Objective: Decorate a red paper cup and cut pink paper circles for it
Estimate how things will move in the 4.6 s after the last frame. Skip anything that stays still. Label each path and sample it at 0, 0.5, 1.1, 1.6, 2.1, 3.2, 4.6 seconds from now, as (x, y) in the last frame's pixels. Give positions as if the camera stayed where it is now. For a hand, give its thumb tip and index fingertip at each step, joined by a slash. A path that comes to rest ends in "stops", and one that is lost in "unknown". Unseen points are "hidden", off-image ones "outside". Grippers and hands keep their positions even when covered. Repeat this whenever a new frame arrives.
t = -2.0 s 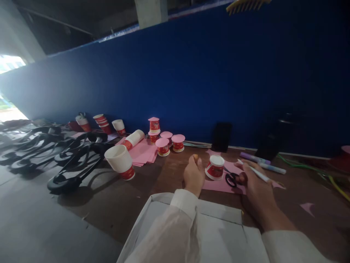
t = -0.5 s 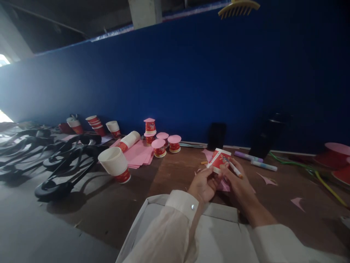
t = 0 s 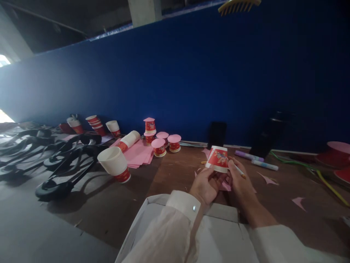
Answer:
red patterned paper cup: (218, 159) (214, 157) (216, 158) (219, 158) (226, 156) hidden (221, 159)
left hand: (214, 165)/(216, 163) (208, 163)/(210, 163) (212, 164)/(214, 159) (221, 168)/(220, 162) (216, 164)/(221, 163) unknown

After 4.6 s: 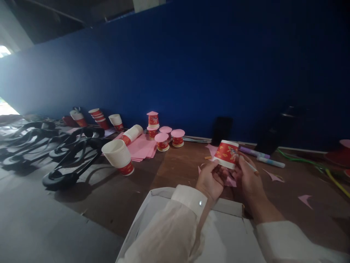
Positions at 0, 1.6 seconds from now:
red patterned paper cup: (226, 154) (215, 153)

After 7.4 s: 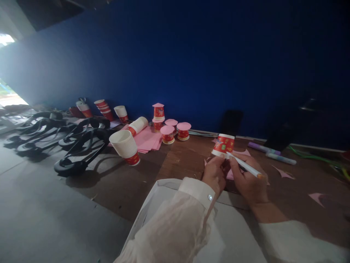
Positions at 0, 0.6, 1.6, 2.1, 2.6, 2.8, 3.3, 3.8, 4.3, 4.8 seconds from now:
white marker with orange end: (245, 166) (244, 165) (244, 165) (244, 166) (244, 166) (243, 166) (242, 166) (243, 166) (253, 168) (249, 167)

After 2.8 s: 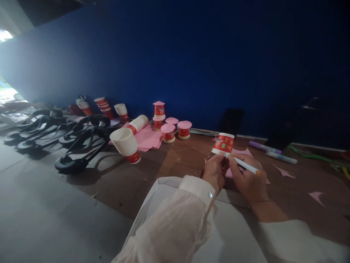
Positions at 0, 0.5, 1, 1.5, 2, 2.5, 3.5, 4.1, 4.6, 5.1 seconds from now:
white marker with orange end: (244, 164) (243, 164) (243, 165) (254, 167) (250, 166) stops

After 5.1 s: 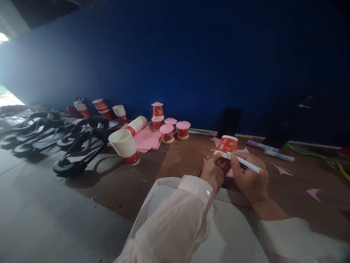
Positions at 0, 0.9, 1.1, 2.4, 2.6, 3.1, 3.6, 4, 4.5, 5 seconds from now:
left hand: (220, 153)/(222, 152) (217, 153)/(221, 152) (217, 152)/(222, 152) (215, 151)/(219, 150) stops

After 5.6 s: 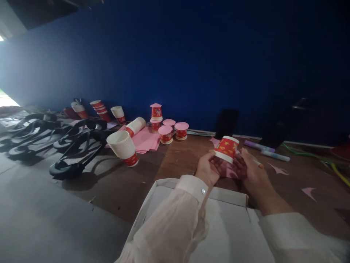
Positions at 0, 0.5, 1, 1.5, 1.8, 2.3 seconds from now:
red patterned paper cup: (227, 149) (235, 152) (221, 148) (220, 147) (221, 146) hidden
white marker with orange end: (253, 161) (258, 164) (252, 161) (247, 165) (246, 164) (244, 164)
left hand: (214, 152)/(215, 151) (232, 157)/(232, 157) (222, 155)/(219, 156) stops
right hand: (241, 148)/(238, 149) (242, 148)/(233, 151) (244, 153)/(244, 144) (233, 157)/(231, 152) stops

